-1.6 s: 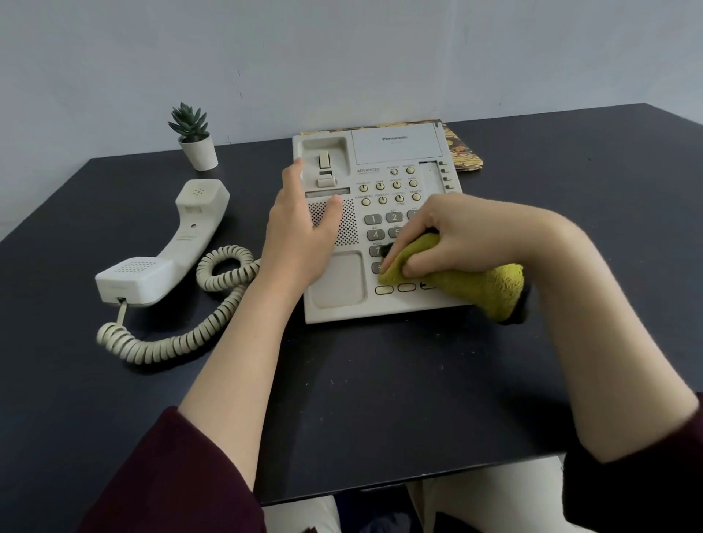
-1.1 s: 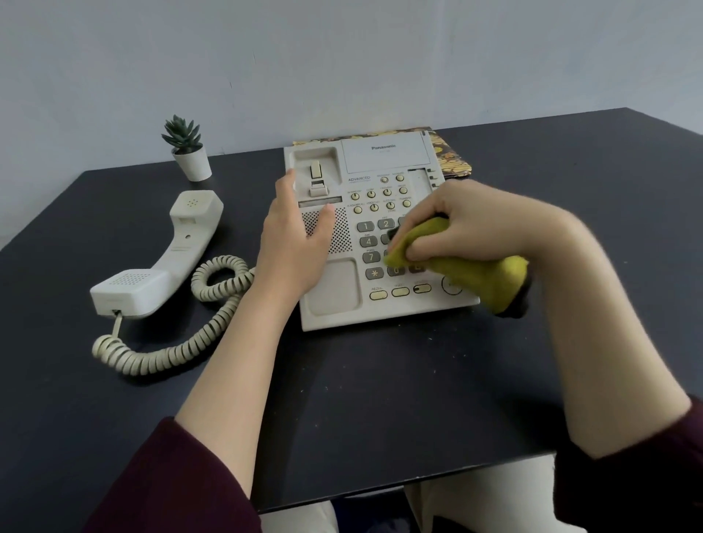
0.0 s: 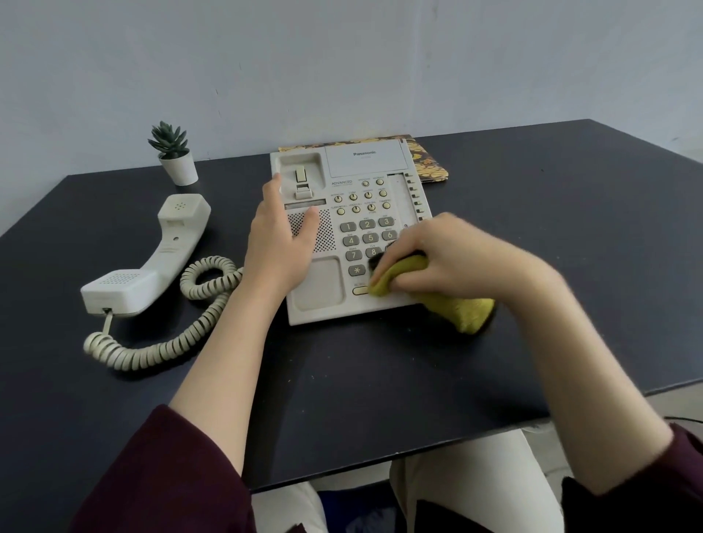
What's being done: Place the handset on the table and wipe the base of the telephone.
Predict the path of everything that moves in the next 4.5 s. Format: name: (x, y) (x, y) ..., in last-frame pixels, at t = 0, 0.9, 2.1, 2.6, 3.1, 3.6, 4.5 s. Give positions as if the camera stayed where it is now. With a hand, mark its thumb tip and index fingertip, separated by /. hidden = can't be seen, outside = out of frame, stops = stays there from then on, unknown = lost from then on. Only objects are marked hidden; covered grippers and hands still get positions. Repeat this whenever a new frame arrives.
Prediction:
yellow cleaning cloth with black trim: (443, 303) (463, 311) (408, 230) (421, 226) (417, 233) (407, 222) (420, 261)
right hand: (391, 285)/(369, 287) (410, 278)/(395, 278) (385, 177)/(382, 176) (405, 160)/(398, 157) (410, 163)/(402, 160) (393, 161)/(376, 148) (369, 226)/(338, 223)

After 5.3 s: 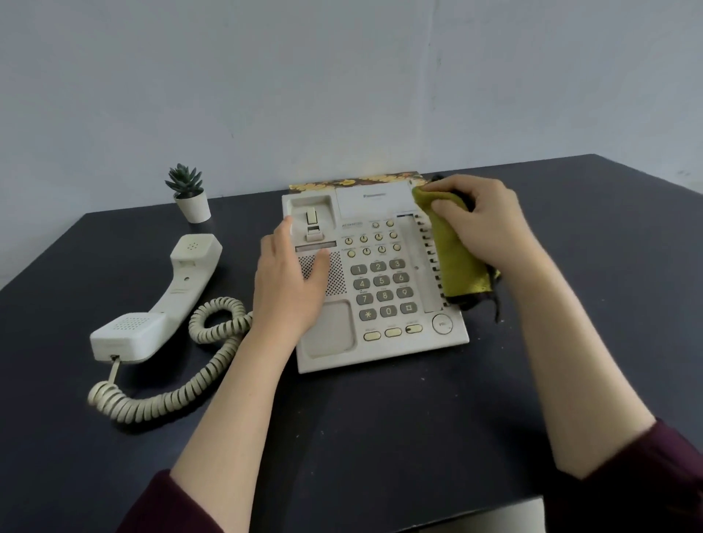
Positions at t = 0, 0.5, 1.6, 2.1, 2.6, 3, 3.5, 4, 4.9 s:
yellow cleaning cloth with black trim: (456, 251) (437, 302) (446, 268) (482, 327) (500, 336) (489, 358) (491, 380) (486, 358) (442, 377)
right hand: (437, 195)/(420, 184) (418, 239)/(413, 246) (422, 210)/(397, 212) (435, 255)/(404, 255) (468, 259)/(433, 268) (446, 284)/(416, 274) (455, 299)/(430, 299) (440, 307)/(418, 278) (402, 344)/(371, 344)

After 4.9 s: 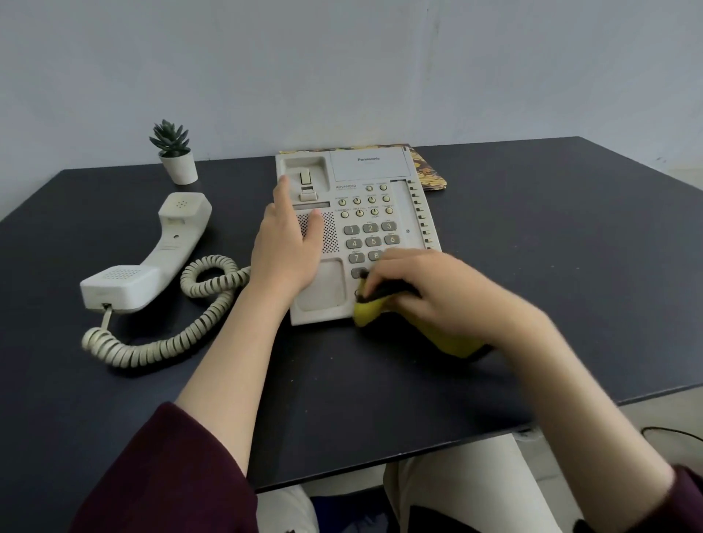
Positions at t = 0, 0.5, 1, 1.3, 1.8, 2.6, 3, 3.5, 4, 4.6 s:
yellow cleaning cloth with black trim: (428, 329) (477, 301) (486, 320) (497, 281) (379, 244) (414, 233) (449, 274) (472, 278) (486, 292) (453, 297)
right hand: (393, 300)/(363, 298) (440, 256)/(418, 251) (452, 292)/(423, 297) (473, 227)/(459, 218) (355, 183)/(369, 174) (390, 181)/(390, 165) (393, 245)/(377, 240) (418, 265)/(413, 261) (431, 270)/(415, 261) (417, 246)/(408, 233)

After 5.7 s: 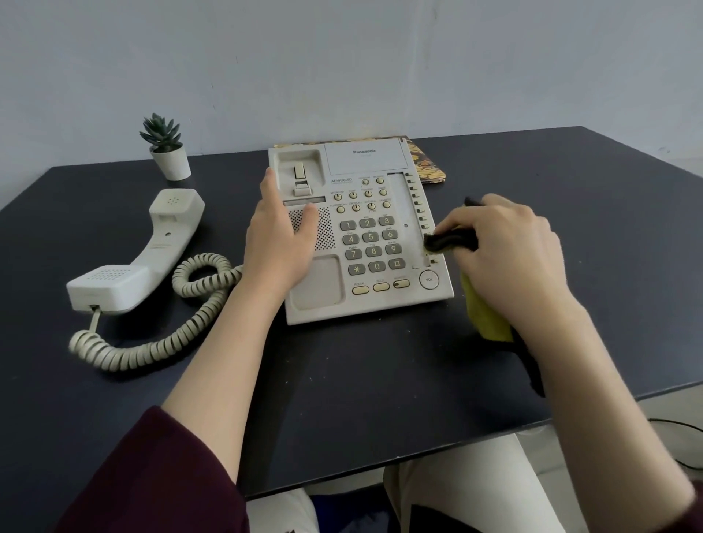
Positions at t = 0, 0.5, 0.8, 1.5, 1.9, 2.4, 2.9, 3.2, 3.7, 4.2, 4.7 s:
yellow cleaning cloth with black trim: (478, 302) (475, 324) (442, 316) (395, 296) (473, 261) (425, 276) (372, 259) (355, 291) (383, 310) (378, 321) (359, 245)
right hand: (459, 235)/(433, 223) (436, 281)/(418, 288) (433, 291)/(402, 286) (392, 301)/(397, 237) (477, 240)/(501, 237) (439, 260)/(449, 243) (386, 244)/(360, 222) (346, 267)/(307, 257) (339, 269)/(369, 286) (341, 293)/(367, 301) (354, 207)/(368, 206)

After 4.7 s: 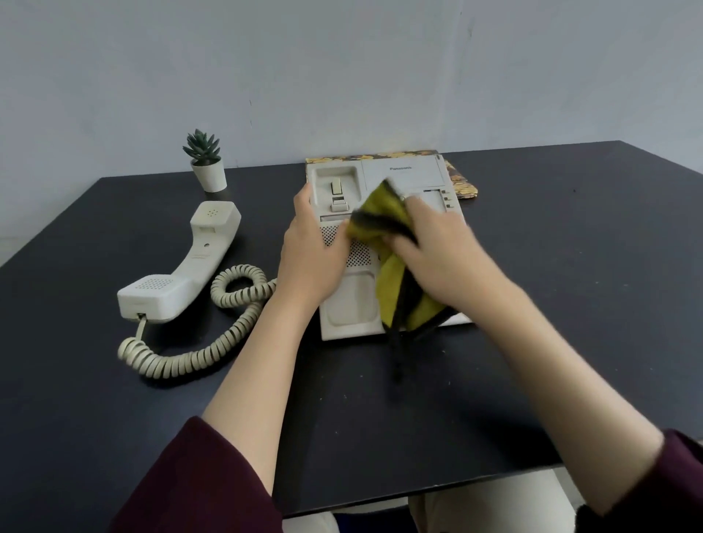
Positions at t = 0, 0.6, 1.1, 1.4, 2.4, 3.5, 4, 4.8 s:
yellow cleaning cloth with black trim: (394, 262) (413, 201) (444, 201) (478, 179) (430, 242) (395, 158) (369, 185) (390, 192)
right hand: (391, 224)/(406, 223) (423, 163)/(430, 164) (466, 170)/(472, 168) (493, 147)/(502, 141) (413, 211)/(454, 198) (402, 151)/(415, 144) (387, 173)/(360, 156) (402, 174)/(367, 163)

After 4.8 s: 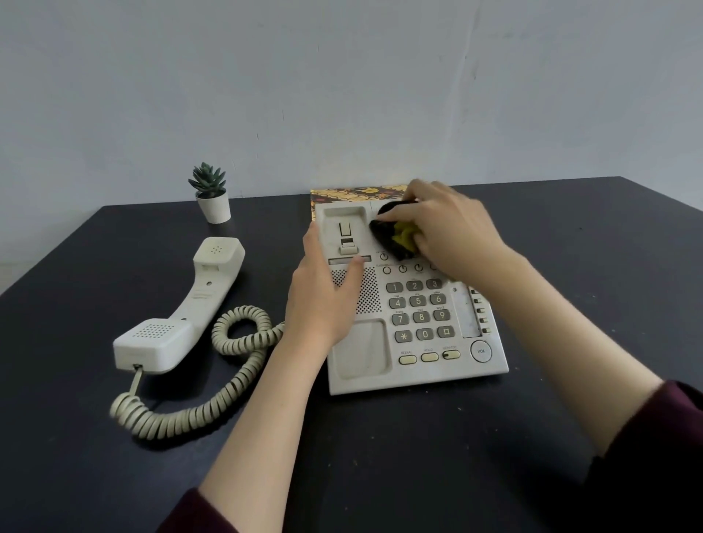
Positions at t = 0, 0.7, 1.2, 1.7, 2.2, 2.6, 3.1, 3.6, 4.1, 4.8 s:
yellow cleaning cloth with black trim: (401, 234) (442, 245) (499, 346) (476, 321) (531, 376) (471, 340) (473, 350) (488, 338) (516, 365) (458, 339)
right hand: (414, 218)/(377, 205) (460, 233)/(430, 211) (509, 329)/(465, 323) (493, 313)/(468, 284) (524, 325)/(495, 330) (490, 330)/(456, 287) (499, 346)/(459, 305) (516, 338)/(476, 296) (520, 350)/(480, 345) (491, 339)/(440, 297)

